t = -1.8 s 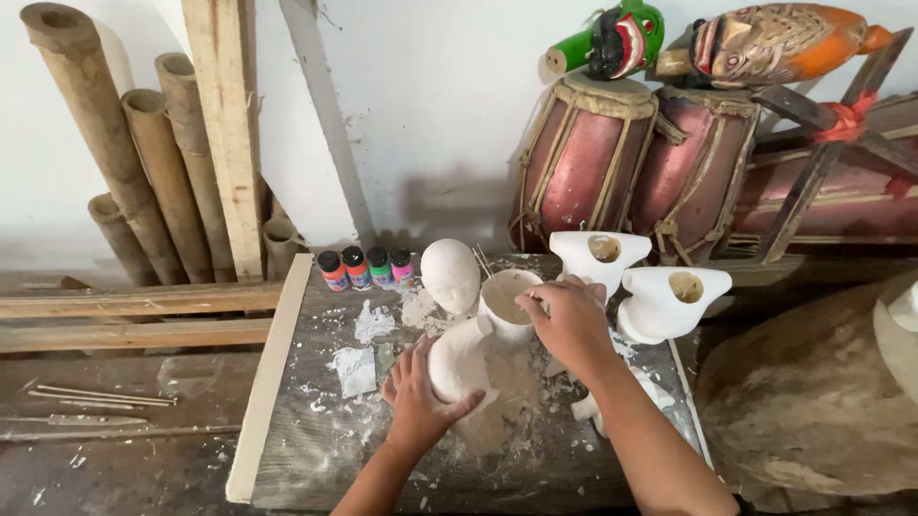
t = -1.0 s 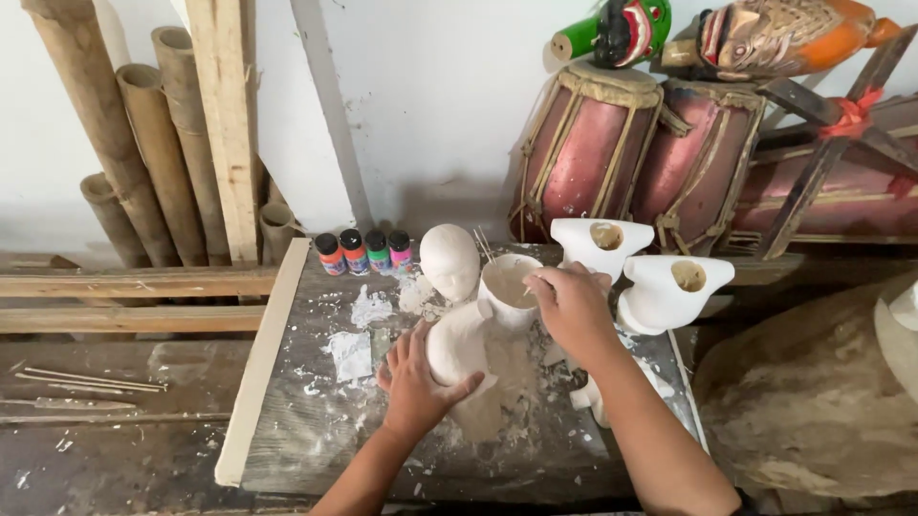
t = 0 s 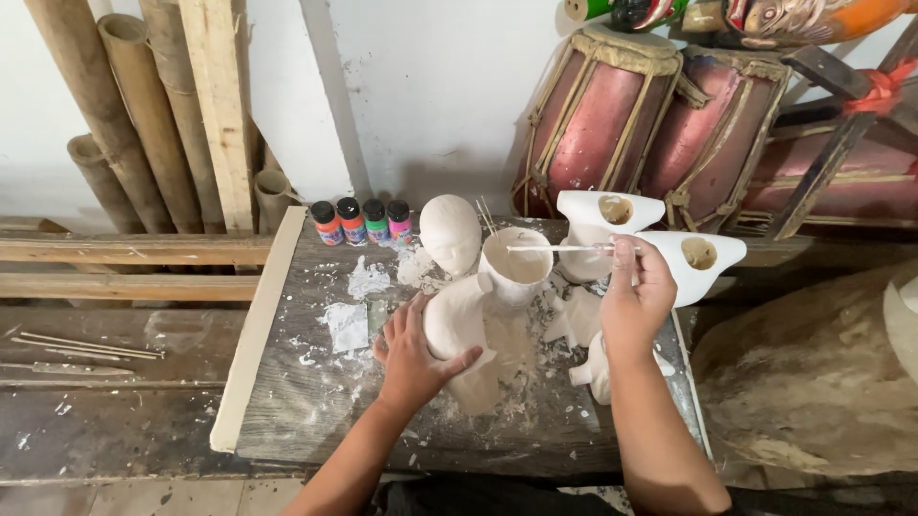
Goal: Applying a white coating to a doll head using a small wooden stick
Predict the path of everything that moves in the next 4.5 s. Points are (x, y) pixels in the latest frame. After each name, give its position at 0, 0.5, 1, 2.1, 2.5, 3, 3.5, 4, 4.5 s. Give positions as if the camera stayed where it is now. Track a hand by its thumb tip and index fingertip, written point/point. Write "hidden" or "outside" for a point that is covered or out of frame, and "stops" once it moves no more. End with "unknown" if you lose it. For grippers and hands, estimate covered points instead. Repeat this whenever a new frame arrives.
thin wooden stick: (569, 248) (550, 275) (551, 275) (556, 270) (524, 319) (523, 305) (506, 322) (494, 319) (494, 319)
right hand: (620, 244)/(610, 240) (554, 270)/(550, 268) (567, 265)/(554, 268) (620, 277)/(598, 277) (564, 326)/(550, 319) (564, 307)/(539, 301) (528, 321)/(516, 316) (513, 312)/(500, 311) (506, 308)/(501, 320)

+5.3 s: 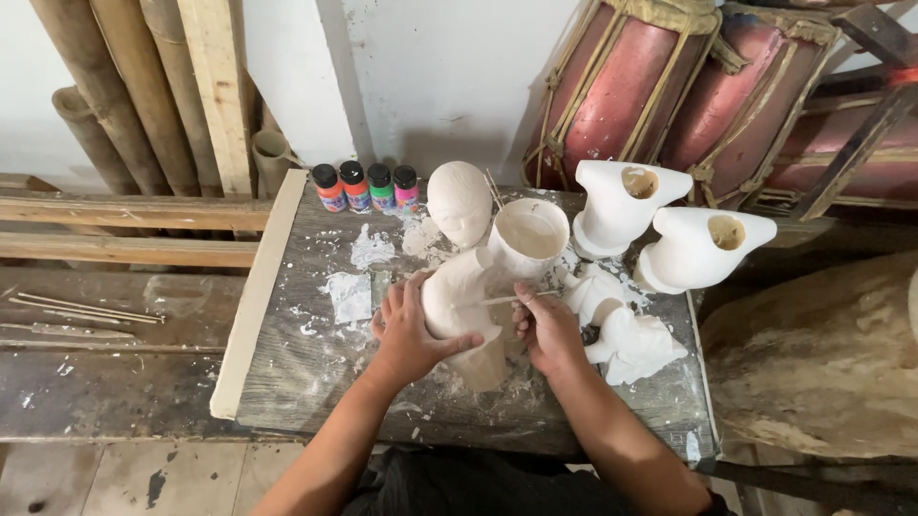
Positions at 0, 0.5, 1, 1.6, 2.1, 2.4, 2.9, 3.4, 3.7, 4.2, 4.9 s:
thin wooden stick: (506, 298) (521, 313) (517, 334) (512, 345) (511, 339) (514, 339) (517, 336) (527, 326) (514, 343) (527, 333) (517, 348)
right hand: (517, 284)/(515, 304) (527, 318)/(526, 312) (514, 337)/(505, 335) (510, 345)/(501, 346) (511, 340)/(504, 341) (514, 340)/(505, 341) (515, 335)/(504, 334) (528, 324)/(515, 326) (513, 340)/(504, 343) (527, 330)/(516, 331) (515, 344)/(504, 350)

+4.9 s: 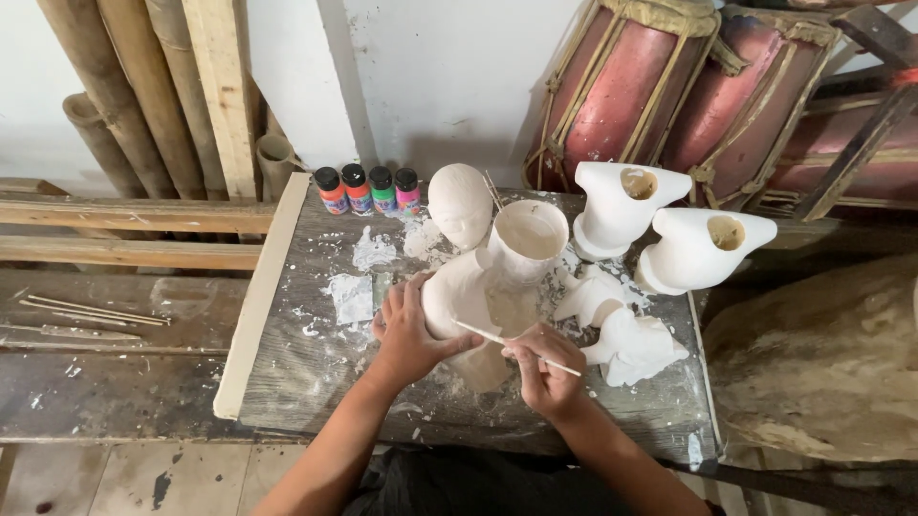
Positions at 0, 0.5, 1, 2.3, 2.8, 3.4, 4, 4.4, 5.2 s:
thin wooden stick: (516, 347) (533, 332) (546, 321) (532, 323) (540, 316) (535, 320) (535, 323) (534, 324) (516, 341)
right hand: (514, 343)/(503, 350) (536, 329)/(519, 332) (549, 317)/(531, 323) (534, 323)/(521, 323) (539, 313)/(527, 312) (534, 316)/(521, 316) (534, 322)/(523, 321) (533, 318)/(519, 316) (514, 338)/(501, 341)

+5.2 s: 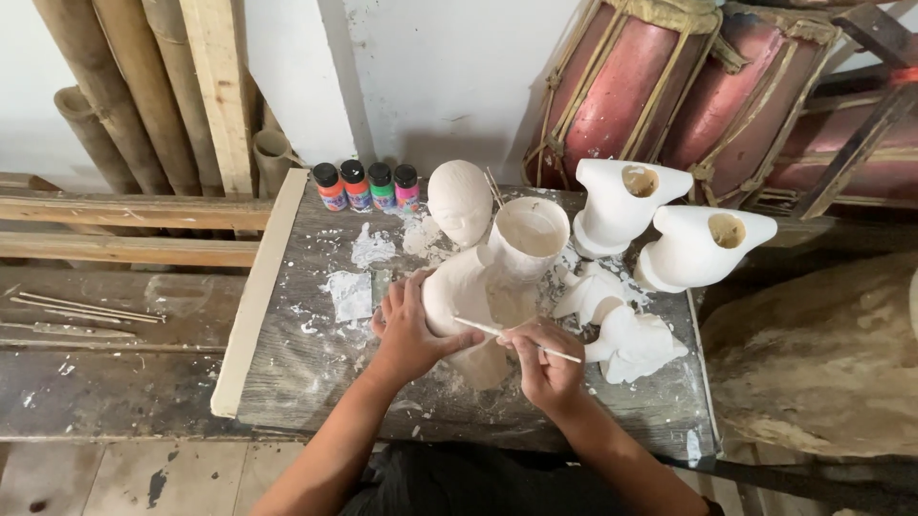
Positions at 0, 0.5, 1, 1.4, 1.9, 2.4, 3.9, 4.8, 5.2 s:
thin wooden stick: (516, 338) (531, 329) (548, 315) (548, 314) (543, 316) (527, 322) (535, 320) (547, 309) (514, 293)
right hand: (515, 336)/(502, 339) (531, 324)/(517, 327) (553, 310)/(534, 316) (554, 310)/(534, 314) (549, 314)/(531, 314) (525, 320)/(511, 319) (542, 317)/(524, 316) (556, 309)/(541, 305) (527, 290)/(516, 287)

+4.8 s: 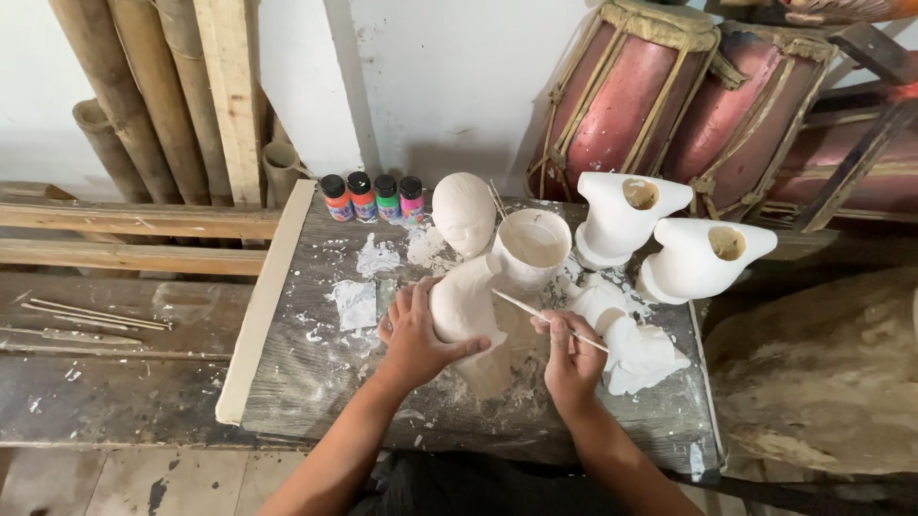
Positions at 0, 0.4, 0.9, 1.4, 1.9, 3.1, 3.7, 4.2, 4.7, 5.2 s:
thin wooden stick: (549, 320) (517, 304) (513, 309) (542, 299) (533, 337) (521, 343) (543, 331) (533, 346) (529, 350) (538, 345)
right hand: (558, 319)/(543, 316) (530, 301)/(519, 297) (521, 299)/(518, 311) (563, 295)/(553, 295) (525, 335)/(515, 330) (520, 340)/(506, 338) (539, 330)/(524, 327) (529, 346)/(515, 345) (527, 347)/(511, 345) (533, 341)/(518, 340)

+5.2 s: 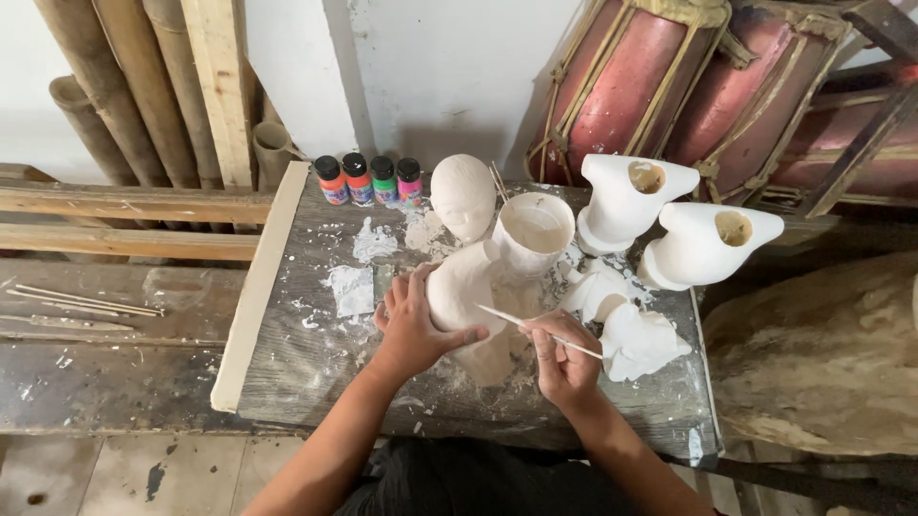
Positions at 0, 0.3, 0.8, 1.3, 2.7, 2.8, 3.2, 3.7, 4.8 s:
right hand: (535, 327)/(519, 326) (523, 335)/(508, 333) (533, 333)/(519, 333) (548, 319)/(534, 314) (545, 324)/(531, 320) (538, 328)/(525, 326) (529, 331)/(516, 328) (546, 323)/(532, 320) (545, 328)/(530, 320)

